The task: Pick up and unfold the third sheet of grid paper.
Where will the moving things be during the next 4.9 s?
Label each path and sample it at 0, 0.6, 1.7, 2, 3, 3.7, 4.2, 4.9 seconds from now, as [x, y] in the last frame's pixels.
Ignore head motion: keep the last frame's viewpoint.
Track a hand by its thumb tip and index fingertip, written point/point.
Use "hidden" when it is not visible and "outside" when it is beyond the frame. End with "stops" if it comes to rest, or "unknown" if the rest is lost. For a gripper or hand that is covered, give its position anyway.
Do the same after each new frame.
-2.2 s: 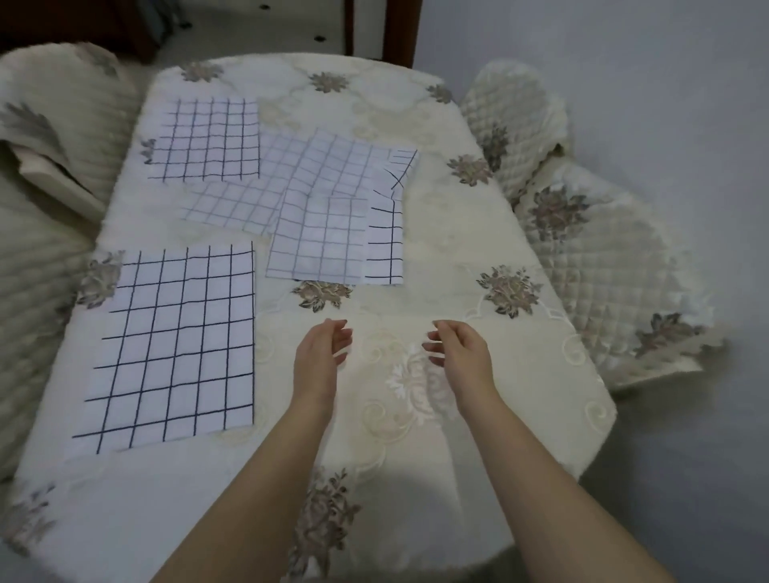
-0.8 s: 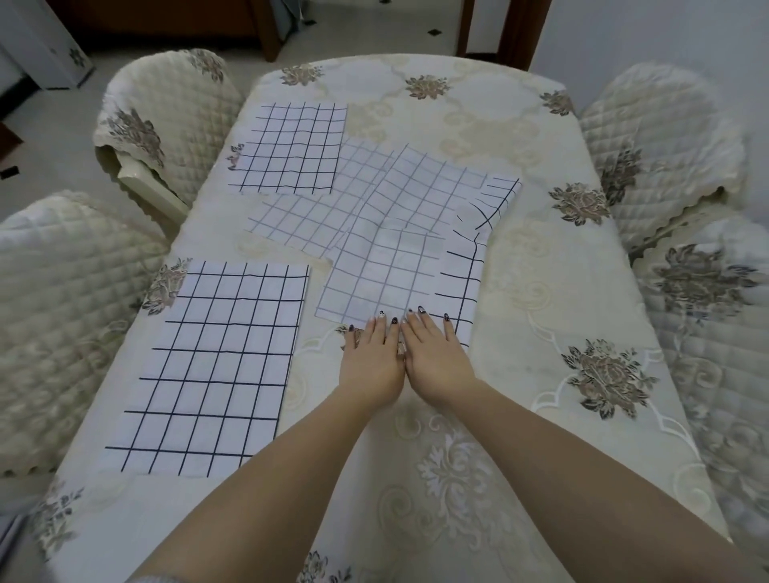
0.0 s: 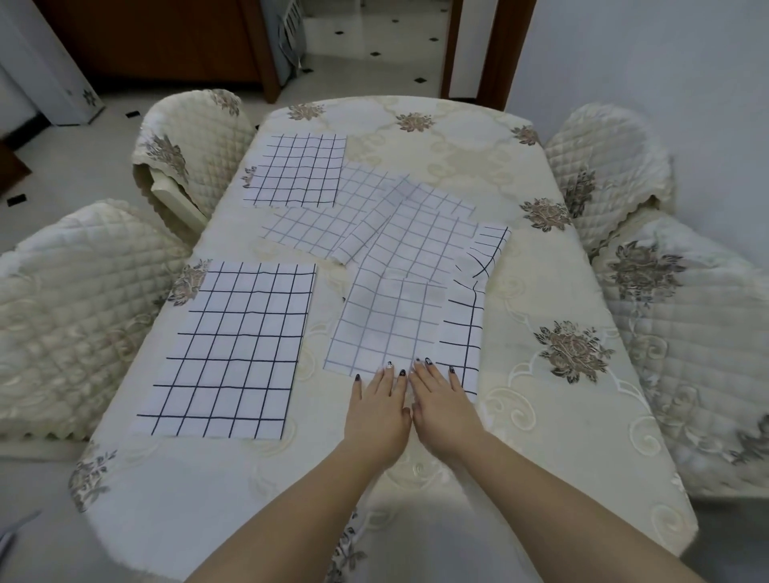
white grid-patterned sheet: [415, 295] [418, 336] [411, 344] [413, 346] [444, 350] [436, 346] [434, 383] [431, 376]
left hand: [406, 398]/[400, 365] [404, 458]/[401, 417] [353, 451]/[349, 408] [354, 449]/[348, 411] [347, 421]/[353, 419] [342, 349]/[337, 359] [338, 336]/[323, 359] [349, 314]/[345, 327]
right hand: [414, 395]/[411, 361] [418, 453]/[415, 412] [449, 433]/[440, 428] [460, 427]/[462, 423] [536, 468]/[565, 426] [563, 387]/[559, 396] [558, 374]/[556, 380] [532, 347]/[536, 362]

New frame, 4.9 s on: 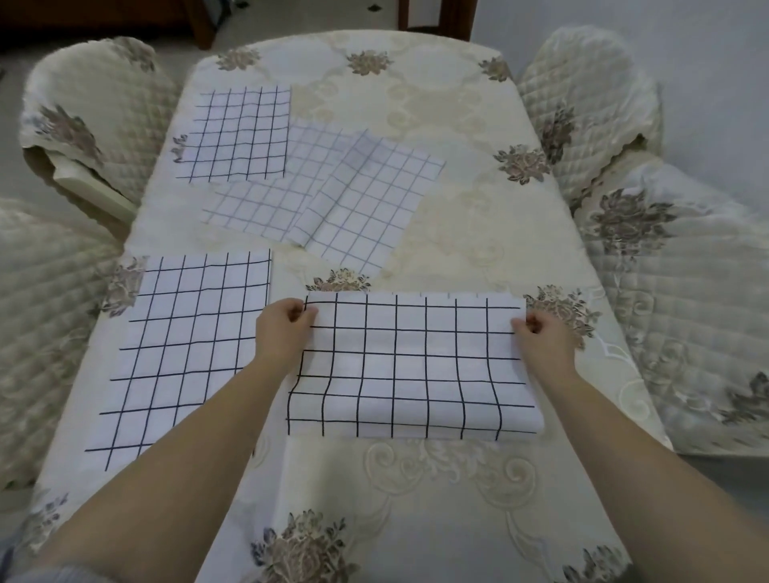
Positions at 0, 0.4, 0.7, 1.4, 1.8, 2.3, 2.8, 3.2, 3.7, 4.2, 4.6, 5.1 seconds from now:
white grid-patterned sheet: [411, 363] [410, 363] [410, 361] [410, 360] [410, 360] [409, 358] [406, 352] [389, 347] [422, 319] [392, 302] [466, 318] [543, 326]
left hand: [313, 307]/[310, 323] [308, 298]/[306, 299] [339, 323]/[341, 316] [384, 398]/[375, 367] [358, 409]/[335, 366] [346, 447]/[356, 417] [323, 417]/[332, 413] [391, 391]/[395, 388] [393, 307]/[381, 341] [317, 288]/[329, 290] [383, 274]/[398, 273] [480, 284]/[487, 272]
right hand: [516, 321]/[521, 336] [507, 309]/[513, 314] [489, 322]/[496, 308] [406, 399]/[430, 361] [459, 406]/[486, 367] [463, 445]/[453, 417] [515, 426]/[505, 418] [486, 381]/[474, 360] [488, 323]/[550, 302] [476, 298]/[489, 317] [562, 279]/[565, 302] [609, 276]/[608, 281]

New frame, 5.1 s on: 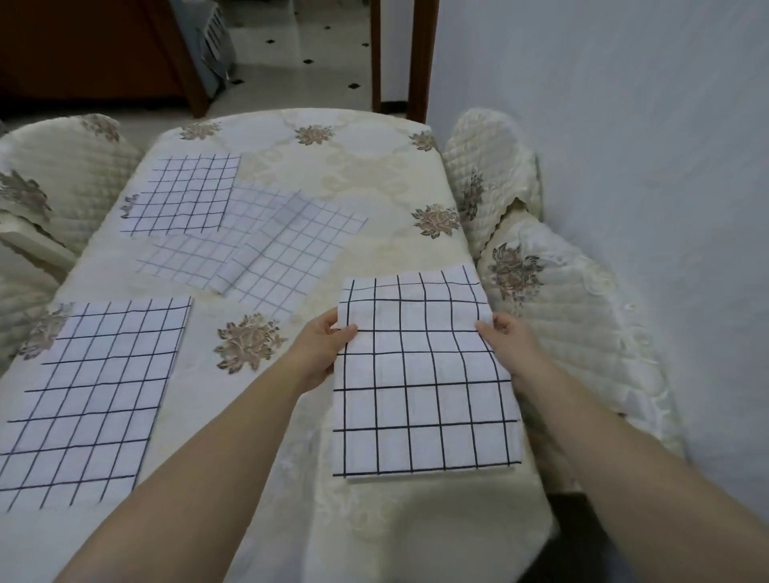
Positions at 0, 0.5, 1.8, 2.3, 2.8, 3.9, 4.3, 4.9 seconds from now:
left hand: [356, 328]/[364, 316] [357, 352]/[358, 345] [350, 353]/[356, 353] [368, 372]/[366, 357] [405, 413]/[377, 378] [401, 376]/[371, 364] [400, 364]/[369, 340] [353, 353]/[322, 337]
right hand: [477, 320]/[476, 325] [474, 353]/[479, 351] [486, 353]/[489, 343] [462, 368]/[472, 339] [433, 414]/[451, 402] [452, 371]/[469, 367] [446, 365]/[468, 356] [429, 353]/[453, 327]

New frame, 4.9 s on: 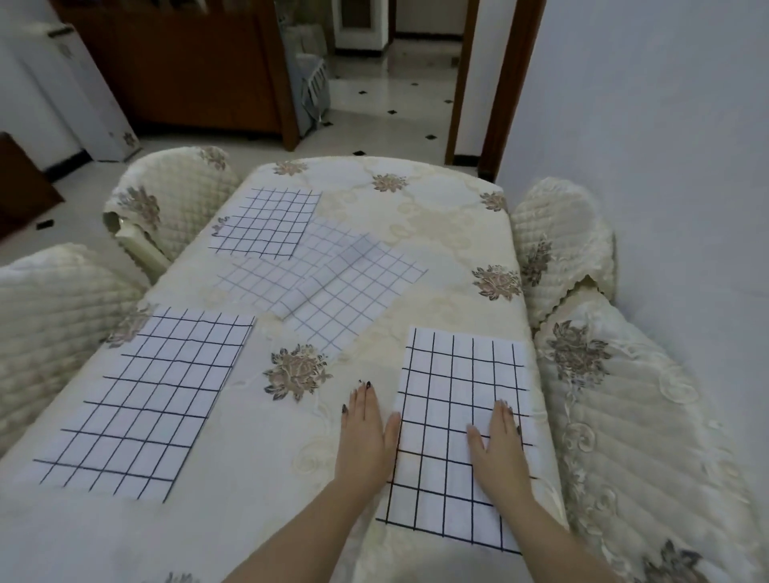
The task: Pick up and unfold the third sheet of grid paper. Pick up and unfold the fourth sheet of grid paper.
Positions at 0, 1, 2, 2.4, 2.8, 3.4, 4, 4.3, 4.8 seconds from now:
folded white grid-patterned sheet: [154, 394] [154, 394] [154, 394] [154, 394] [154, 394] [179, 396] [194, 387] [203, 387] [214, 382]
left hand: [394, 407]/[365, 382] outside [3, 453]/[44, 442] [27, 422]/[64, 417] [11, 417]/[44, 413] [51, 419]/[58, 405] [56, 417]/[61, 402] [60, 413]/[71, 403] [48, 393]/[56, 394]
right hand: [471, 422]/[500, 398] [162, 512]/[159, 502] [131, 459]/[139, 448] [161, 447]/[165, 436] [149, 434]/[148, 424] [175, 454]/[199, 445] [177, 447]/[178, 446] [179, 447]/[178, 446] [164, 410]/[161, 414]

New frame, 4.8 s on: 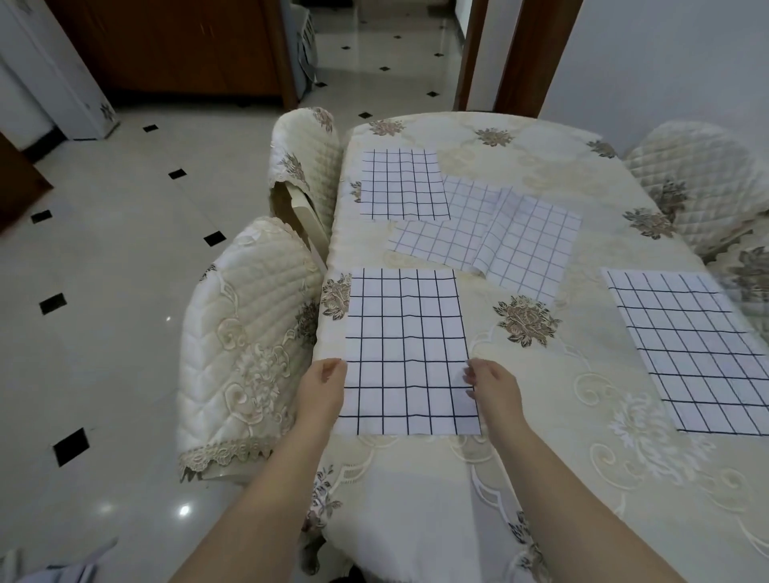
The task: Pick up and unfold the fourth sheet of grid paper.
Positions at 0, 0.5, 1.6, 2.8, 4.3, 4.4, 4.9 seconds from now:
left hand: [342, 362]/[342, 362] [284, 355]/[298, 350] outside [36, 203]/[48, 205] [283, 58]/[286, 62] [296, 54]/[301, 59] [372, 50]/[375, 56]
right hand: [474, 361]/[464, 367] [420, 334]/[401, 342] outside [122, 198]/[118, 199] [314, 75]/[312, 74] [325, 72]/[323, 72] [388, 68]/[387, 69]

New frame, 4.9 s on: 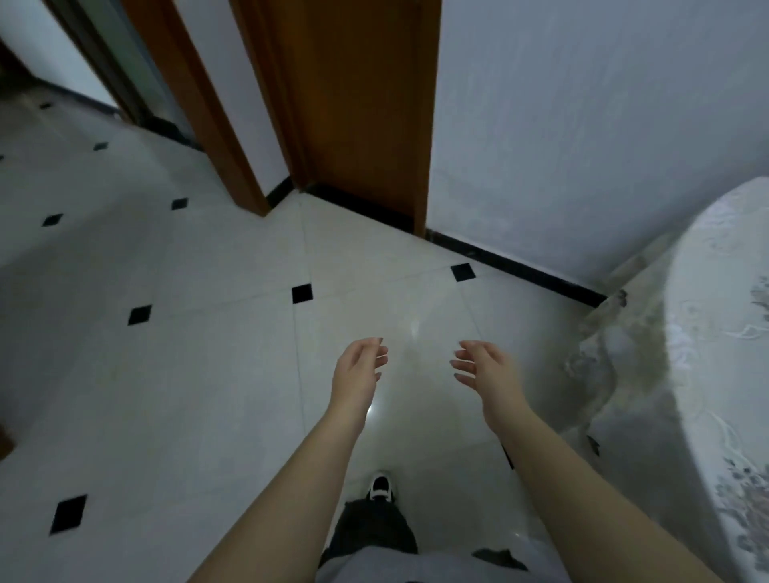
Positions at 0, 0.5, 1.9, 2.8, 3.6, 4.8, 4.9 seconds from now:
left hand: [376, 341]/[384, 342] [484, 225]/[490, 232] outside outside outside outside outside
right hand: [466, 345]/[457, 346] [557, 269]/[548, 267] outside outside outside outside outside

